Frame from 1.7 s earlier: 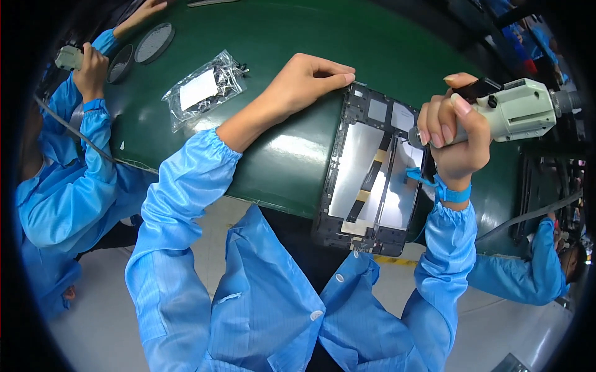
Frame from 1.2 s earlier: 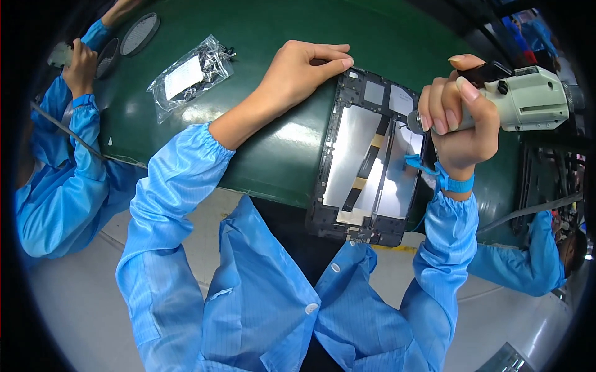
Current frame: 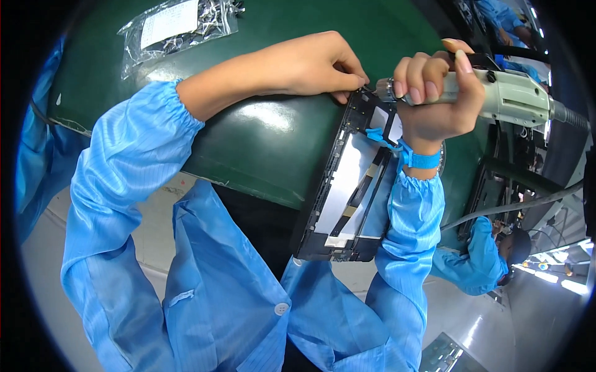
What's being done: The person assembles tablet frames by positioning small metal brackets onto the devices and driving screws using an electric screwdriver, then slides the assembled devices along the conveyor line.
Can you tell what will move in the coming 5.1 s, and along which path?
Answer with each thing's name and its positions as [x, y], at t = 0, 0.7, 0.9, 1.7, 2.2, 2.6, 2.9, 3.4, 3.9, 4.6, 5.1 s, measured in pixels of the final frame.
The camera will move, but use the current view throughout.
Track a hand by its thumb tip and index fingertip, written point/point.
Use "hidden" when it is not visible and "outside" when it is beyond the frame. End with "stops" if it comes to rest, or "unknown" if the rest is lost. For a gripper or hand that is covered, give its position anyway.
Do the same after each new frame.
pale green electric screwdriver: [494, 96] [481, 87] [481, 89] [474, 69] [487, 63] [512, 121] [521, 176] [501, 163] [495, 165] stops
black tablet frame with silver panels: [354, 177] [354, 177] [354, 177] [354, 177] [354, 177] [376, 167] [439, 50] [457, 14] [469, 43] stops
small metal bracket: [365, 88] [364, 88] [364, 89] [363, 90] [374, 76] hidden hidden hidden hidden hidden hidden
left hand: [366, 87]/[364, 85] [367, 84]/[364, 89] [367, 85]/[363, 90] [370, 85]/[353, 92] [353, 78]/[352, 61] [325, 244]/[342, 201] [380, 72]/[397, 38] [403, 17]/outside [380, 64]/[377, 58] [380, 66]/[370, 61] [380, 68]/[371, 63]
right hand: [470, 65]/[439, 31] [465, 62]/[432, 34] [465, 63]/[432, 33] [440, 23]/[421, 51] [439, 19]/[418, 35] [487, 87]/[477, 76] [507, 148]/[505, 134] [489, 146]/[485, 137] [486, 142]/[481, 130] [483, 137]/[480, 129] [483, 137]/[481, 125]

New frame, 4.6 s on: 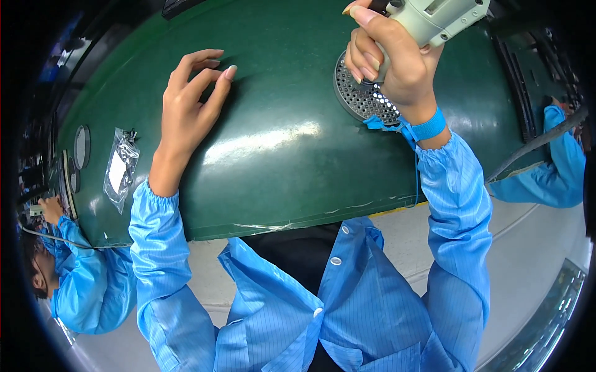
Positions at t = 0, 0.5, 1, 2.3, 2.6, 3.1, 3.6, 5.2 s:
pale green electric screwdriver: [430, 19] [430, 20] [433, 22] outside [431, 20] [426, 27] [429, 26] [433, 36]
clear plastic bag with white label: [119, 169] [119, 169] [119, 169] [112, 166] [115, 158] [102, 158] [103, 151] hidden
bunch of small metal brackets: [128, 156] [128, 156] [128, 156] [119, 151] [139, 145] [159, 137] stops
left hand: [231, 73]/[223, 77] [233, 74]/[226, 77] [237, 74]/[226, 76] [102, 181]/[102, 183] [91, 160]/[91, 153] [84, 142]/[76, 125] [96, 125]/[83, 99] unknown
right hand: [364, 8]/[355, 6] [365, 9]/[351, 1] [366, 8]/[356, 6] outside [377, 18]/[354, 7] [378, 25]/[361, 15] [383, 27]/[368, 17] [378, 42]/[380, 27]

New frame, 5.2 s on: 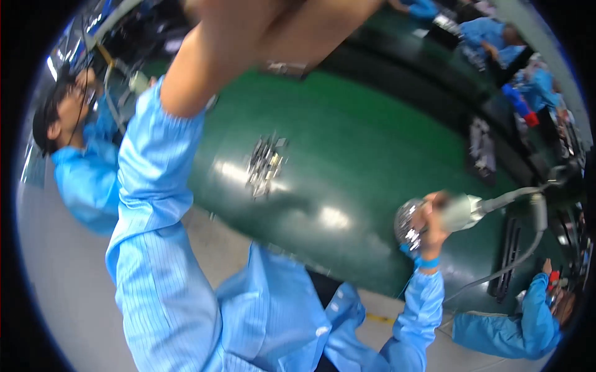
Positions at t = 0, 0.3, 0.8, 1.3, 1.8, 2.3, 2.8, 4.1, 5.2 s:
pale green electric screwdriver: [458, 213] [455, 211] [459, 200] [459, 205] [456, 204] [456, 201] [463, 204] [470, 199] [466, 198]
black tablet frame with silver panels: [481, 147] [481, 147] [481, 147] [481, 147] [481, 147] [481, 147] [481, 147] [350, 150] [325, 224]
left hand: outside [273, 217]/[254, 154] [271, 162]/[275, 143] [338, 176]/[329, 173] [337, 189]/[321, 191] [337, 190]/[321, 193] [343, 163]/[338, 170] [341, 117]/[332, 115] [268, 127]/[264, 121]
right hand: [427, 205]/[433, 196] [426, 203]/[426, 193] [428, 191]/[426, 182] [432, 194]/[425, 180] [429, 194]/[423, 177] [429, 190]/[421, 173] [430, 191]/[428, 175] [444, 186]/[441, 172] [439, 188]/[436, 173]

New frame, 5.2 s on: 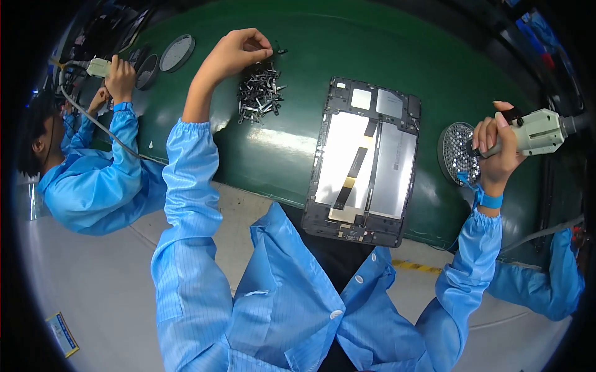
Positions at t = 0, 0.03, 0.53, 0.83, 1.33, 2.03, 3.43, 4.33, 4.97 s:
pale green electric screwdriver: [531, 134] [531, 134] [530, 133] [530, 133] [532, 134] [455, 60] [417, 75] [429, 62] [554, 142]
black tablet frame with silver panels: [363, 162] [363, 162] [363, 162] [363, 162] [363, 162] [363, 162] [363, 162] [363, 162] [380, 156]
small metal bracket: [279, 51] [279, 51] [293, 45] [340, 76] [344, 76] [371, 126] [368, 128] [358, 129] hidden
left hand: [273, 54]/[268, 50] [273, 53]/[267, 49] [296, 48]/[284, 43] [333, 76]/[333, 70] [338, 79]/[338, 75] [363, 124]/[367, 122] [361, 123]/[365, 122] [344, 117]/[340, 109] [339, 223]/[337, 177]
right hand: [501, 117]/[495, 99] [501, 117]/[495, 99] [499, 117]/[493, 100] [498, 117]/[492, 100] [500, 116]/[494, 99] [401, 57]/[376, 58] [399, 58]/[358, 67] [375, 51]/[369, 67] [529, 119]/[514, 101]

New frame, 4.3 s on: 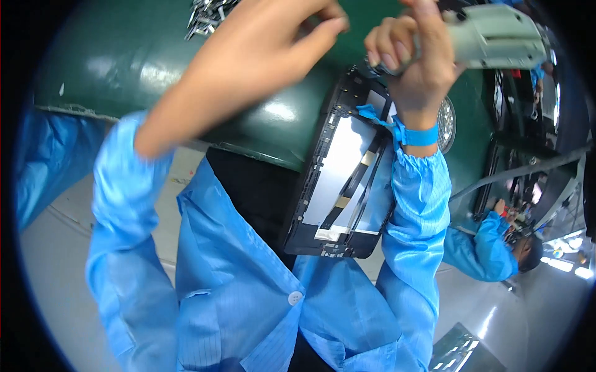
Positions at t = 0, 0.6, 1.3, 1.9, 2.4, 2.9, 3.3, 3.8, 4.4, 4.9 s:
pale green electric screwdriver: [480, 39] [527, 143] [502, 123] [502, 132] [501, 129] [530, 126] [522, 86] [499, 88] [496, 85] [498, 91]
black tablet frame with silver panels: [345, 167] [355, 108] outside outside stops
left hand: [349, 50]/[337, 40] [295, 182]/[305, 124] outside [375, 36]/[383, 31] [374, 40]/[381, 34] [381, 42]/[388, 34] [381, 52]/[389, 46] [391, 62]/[365, 55] [383, 57]/[351, 55] [386, 60]/[353, 60]
right hand: outside/[405, 9] [512, 117]/[502, 97] [481, 105]/[476, 89] [481, 107]/[475, 90] [481, 105]/[473, 88] [513, 104]/[504, 75] [495, 57]/[486, 43] [469, 68]/[462, 51] [465, 64]/[462, 51] [467, 69]/[465, 54]

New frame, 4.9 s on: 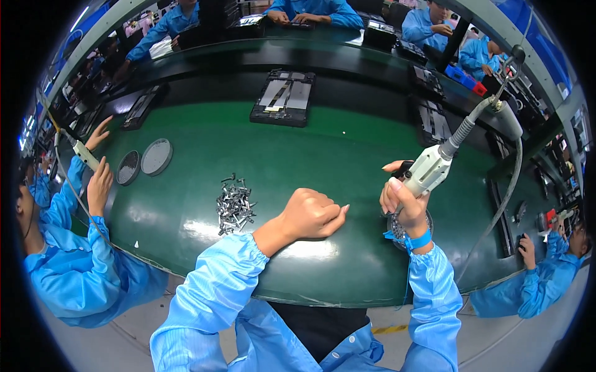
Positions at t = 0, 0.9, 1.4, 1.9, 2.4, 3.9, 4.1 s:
left hand: [345, 208]/[322, 221] [345, 209]/[322, 220] [343, 213]/[320, 223] [346, 215]/[323, 226] [345, 217]/[321, 226] [354, 162]/[337, 168] [360, 107]/[343, 108]

